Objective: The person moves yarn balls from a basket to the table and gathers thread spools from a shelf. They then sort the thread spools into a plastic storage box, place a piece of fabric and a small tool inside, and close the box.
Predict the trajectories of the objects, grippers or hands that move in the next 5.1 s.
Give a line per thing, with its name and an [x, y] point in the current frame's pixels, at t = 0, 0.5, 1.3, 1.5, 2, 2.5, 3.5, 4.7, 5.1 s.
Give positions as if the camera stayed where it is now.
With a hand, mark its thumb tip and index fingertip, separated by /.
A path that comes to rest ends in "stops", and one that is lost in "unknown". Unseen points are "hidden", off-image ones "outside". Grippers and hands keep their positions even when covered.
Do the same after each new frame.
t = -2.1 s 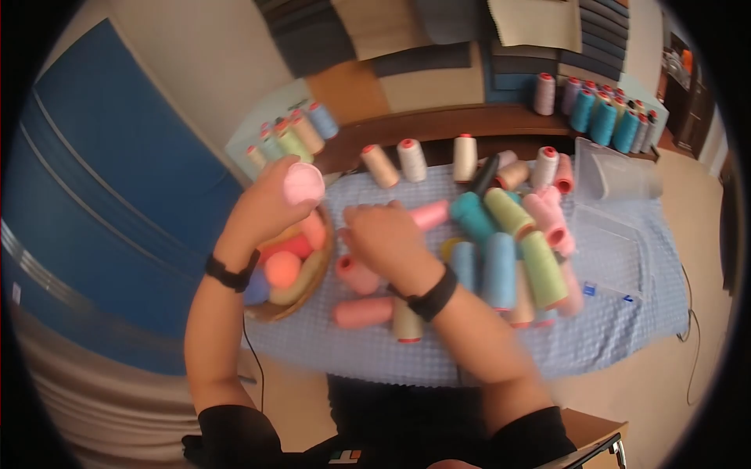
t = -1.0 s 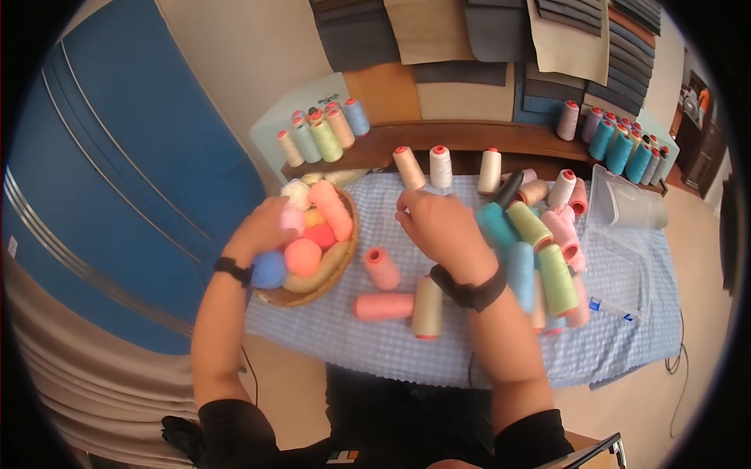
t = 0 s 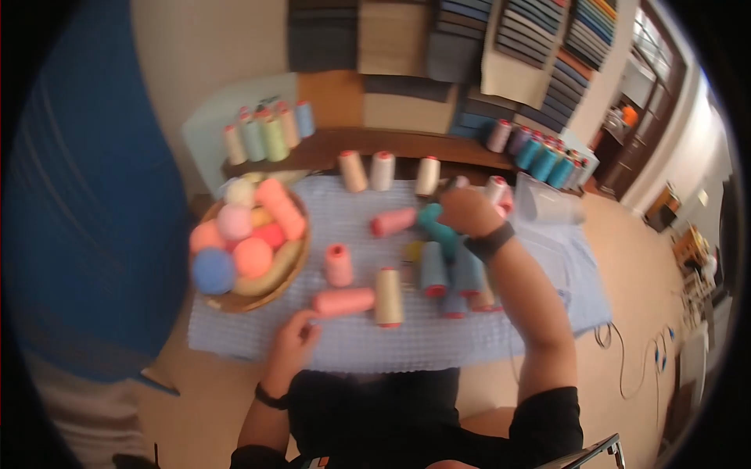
teal yarn skein: [437, 225] [426, 218] [349, 174] [281, 193] [272, 221] stops
light pink yarn skein: [498, 221] [498, 221] [498, 221] [498, 221] [498, 221] [498, 221] [500, 213] [234, 243] [248, 283]
right hand: [443, 213]/[451, 208] [434, 224]/[439, 209] [343, 185]/[345, 130] [265, 192]/[279, 139] [311, 177]/[320, 160] [504, 207]/[507, 202] [495, 221]/[502, 218] [251, 258]/[233, 225] [257, 295]/[239, 276]

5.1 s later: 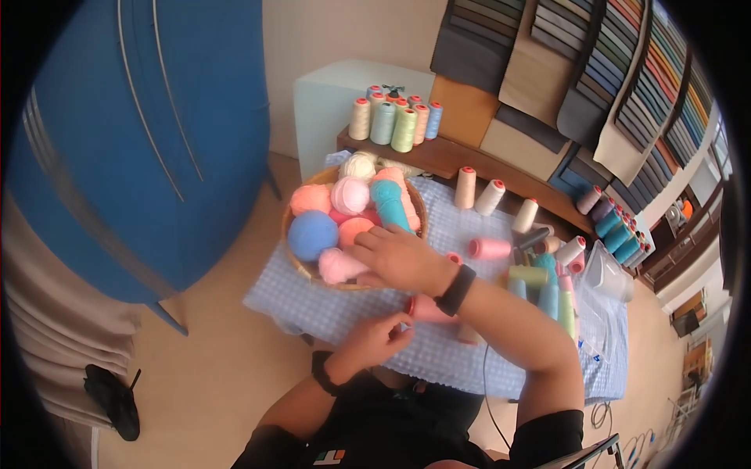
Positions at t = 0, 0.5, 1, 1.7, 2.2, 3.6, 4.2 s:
teal yarn skein: [544, 264] [544, 264] [544, 264] [543, 265] [578, 242] [365, 218] [365, 218]
right hand: [364, 278]/[353, 254] [571, 248]/[575, 231] [580, 283]/[582, 277] [541, 283]/[545, 261] [576, 250]/[596, 217] [480, 199]/[486, 177] [586, 277]/[594, 259]

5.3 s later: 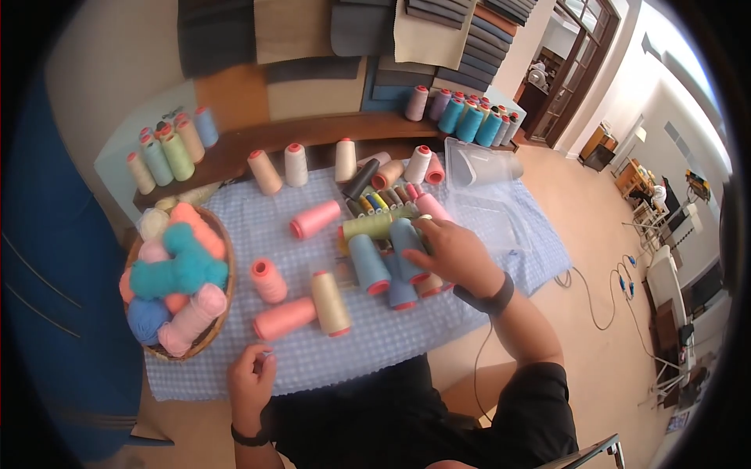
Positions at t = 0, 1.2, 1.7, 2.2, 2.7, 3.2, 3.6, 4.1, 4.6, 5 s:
light blue thread spool: [407, 247] [400, 246] [410, 248] [331, 172] [231, 115] [225, 115] [219, 123] [217, 122] [211, 117] [211, 117]
left hand: [271, 356]/[267, 350] [270, 356]/[268, 351] [271, 355]/[269, 350] [274, 358]/[267, 351] [279, 368]/[271, 356] [256, 371]/[257, 355] [258, 369]/[259, 354] [263, 369]/[263, 357] [276, 366]/[268, 354] [274, 363]/[267, 352]
right hand: [403, 255]/[417, 228] [399, 267]/[400, 213] [411, 272]/[412, 220] [343, 189]/[332, 135] [234, 123]/[238, 85] [223, 118]/[236, 95] [219, 132]/[232, 114] [218, 129]/[233, 106] [256, 166]/[259, 146] [264, 170]/[257, 156]

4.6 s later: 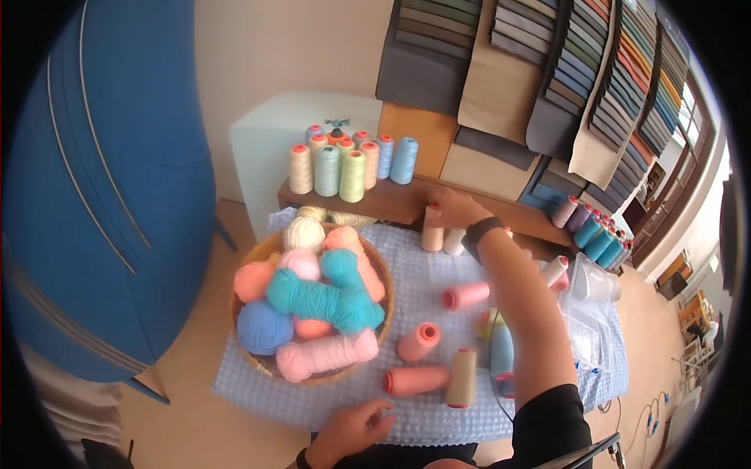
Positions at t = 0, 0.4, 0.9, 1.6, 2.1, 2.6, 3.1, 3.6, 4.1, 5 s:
peach thread spool: [432, 230] [433, 231] [437, 186] [388, 168] stops
white thread spool: [454, 242] [454, 242] [454, 242] [454, 242] [454, 242] [454, 242] [458, 233] [412, 190] [385, 182] [377, 182]
right hand: [429, 223]/[434, 203] [437, 230]/[433, 213] [441, 189]/[447, 169] [390, 168]/[392, 148] [405, 157]/[409, 138] [472, 232]/[473, 215] [464, 235]/[467, 216] [415, 190]/[423, 168] [383, 181]/[391, 159] [466, 260]/[462, 244]

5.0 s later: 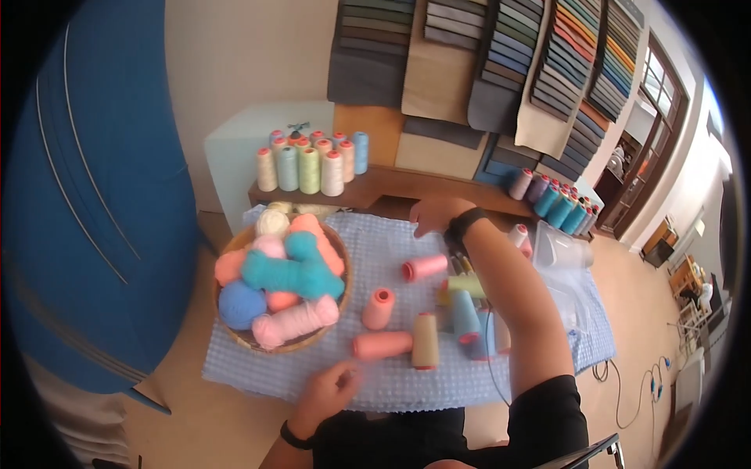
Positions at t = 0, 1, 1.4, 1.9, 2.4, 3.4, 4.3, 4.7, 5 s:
pink thread spool: [425, 267] [424, 209] [391, 174] [382, 166] [381, 157] stops
salmon pink thread spool: [378, 308] [378, 308] [378, 308] [378, 308] [378, 308] [378, 308] [382, 288] [411, 175] [407, 166]
right hand: [418, 233]/[414, 220] [437, 219]/[434, 203] [392, 174]/[401, 156] [379, 160]/[385, 147] [380, 153]/[389, 141] [426, 189]/[426, 182] [395, 287]/[383, 266] [414, 170]/[421, 160] [406, 157]/[414, 150]

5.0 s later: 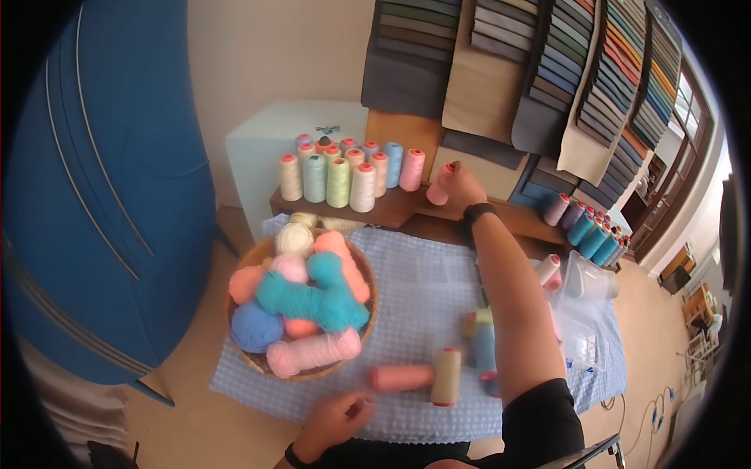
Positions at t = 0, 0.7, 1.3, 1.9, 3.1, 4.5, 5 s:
salmon pink thread spool: [401, 378] [401, 378] [401, 378] [409, 377] [421, 181] [406, 179] [406, 179]
left hand: [373, 411]/[371, 401] [371, 411]/[371, 402] [376, 405]/[375, 401] [417, 388]/[420, 366] [435, 182]/[421, 163] [466, 193]/[467, 170] [453, 382]/[447, 351]
right hand: [443, 174]/[451, 167] [435, 171]/[451, 161] [550, 228]/[544, 220] [541, 289]/[543, 283] [551, 297]/[559, 289] [557, 294]/[562, 285] [546, 306]/[552, 289]

